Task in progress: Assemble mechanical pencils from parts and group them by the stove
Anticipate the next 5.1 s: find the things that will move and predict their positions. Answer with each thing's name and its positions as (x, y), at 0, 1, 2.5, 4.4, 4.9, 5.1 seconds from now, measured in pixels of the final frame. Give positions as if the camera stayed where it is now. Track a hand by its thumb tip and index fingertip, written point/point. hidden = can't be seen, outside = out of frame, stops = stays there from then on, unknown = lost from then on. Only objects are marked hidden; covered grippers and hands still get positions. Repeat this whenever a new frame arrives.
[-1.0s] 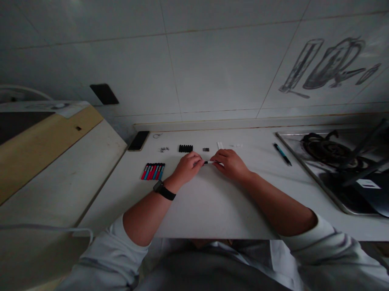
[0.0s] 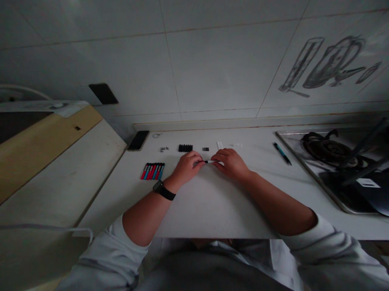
white mechanical pencil with black grip: (209, 162) (220, 148) (225, 152) hidden hidden (280, 153)
right hand: (213, 162)/(212, 162) (218, 150)/(219, 148) (229, 141)/(232, 137) unknown

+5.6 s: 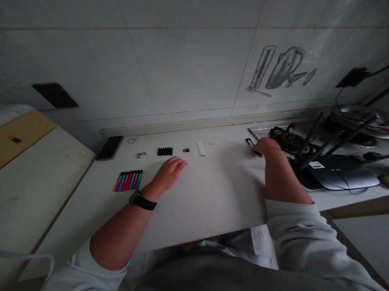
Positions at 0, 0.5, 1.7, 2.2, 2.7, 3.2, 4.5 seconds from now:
blue pencil barrel: (139, 180) (139, 180) (139, 180) (139, 180) (139, 180) (145, 179) (187, 155)
left hand: (184, 162)/(187, 166) (184, 162)/(187, 167) (187, 171)/(188, 171) (146, 148)/(150, 146) (140, 174)/(140, 165) (147, 174)/(143, 174) (188, 157)/(185, 154)
right hand: (256, 150)/(259, 148) (256, 143)/(258, 143) (196, 171)/(194, 173) (197, 170)/(195, 173) (196, 170)/(195, 173) (196, 170)/(195, 173) (193, 166)/(192, 166)

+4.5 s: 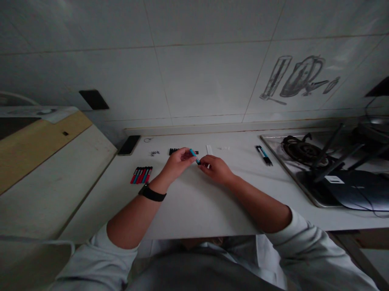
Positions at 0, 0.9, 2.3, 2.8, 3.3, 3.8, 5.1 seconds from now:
blue pencil barrel: (195, 157) (191, 161) (193, 160) (194, 161) (199, 160) (196, 177) (201, 183)
left hand: (196, 159)/(194, 156) (194, 160)/(193, 160) (193, 163)/(195, 161) (197, 164)/(196, 162) (197, 165)/(196, 160) (175, 148)/(175, 147) (182, 163)/(182, 163)
right hand: (200, 168)/(200, 168) (231, 150)/(231, 147) (199, 156)/(199, 157) (196, 161)/(195, 158) (200, 156)/(199, 153) (196, 178)/(193, 179) (218, 154)/(215, 153)

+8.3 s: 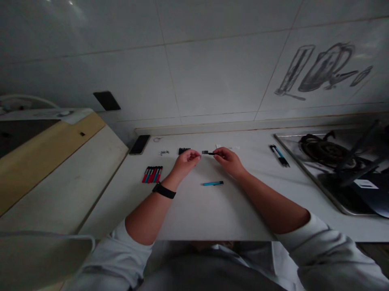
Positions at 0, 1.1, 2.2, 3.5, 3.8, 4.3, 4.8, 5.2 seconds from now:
black pencil grip section: (211, 154) (207, 160) (205, 160) (206, 161) (204, 166) (202, 162) stops
left hand: (200, 159)/(198, 156) (201, 160)/(200, 165) (199, 161)/(199, 161) (201, 164)/(201, 161) (205, 169)/(204, 168) (202, 164)/(203, 165) stops
right hand: (214, 156)/(213, 154) (211, 162)/(209, 160) (210, 163)/(209, 161) (211, 163)/(210, 162) (209, 168)/(205, 166) (214, 157)/(212, 152) (213, 156)/(210, 153) (218, 154)/(213, 150)

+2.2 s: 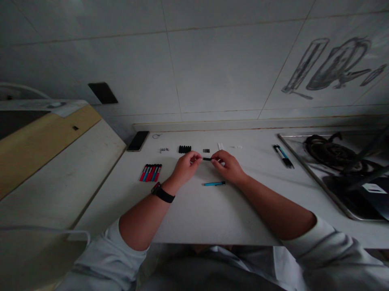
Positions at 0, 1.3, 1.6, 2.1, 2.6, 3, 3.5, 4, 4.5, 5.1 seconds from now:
left hand: (201, 160)/(201, 160) (202, 163)/(202, 160) (206, 168)/(205, 167) (203, 163)/(204, 164) stops
right hand: (212, 162)/(211, 160) (213, 162)/(211, 161) (211, 168)/(207, 165) (215, 156)/(213, 150) (214, 155)/(211, 152) (220, 153)/(215, 149) (215, 156)/(214, 156) (217, 156)/(213, 155) (211, 159)/(212, 158) (212, 158)/(212, 157)

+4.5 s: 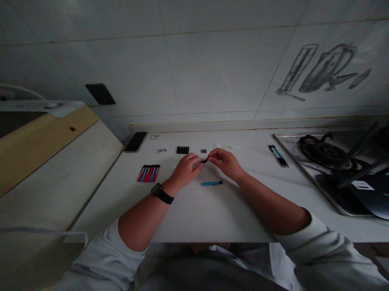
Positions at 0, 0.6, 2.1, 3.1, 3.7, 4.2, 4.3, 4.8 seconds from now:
thin white inner tube: hidden hidden (222, 152) (219, 163) (211, 161) (210, 162) stops
right hand: (209, 159)/(210, 158) (209, 158)/(210, 157) (228, 158)/(225, 158) (221, 166)/(217, 166) (216, 161)/(213, 162) (215, 161)/(211, 163) (214, 161)/(210, 164) (213, 165)/(205, 161)

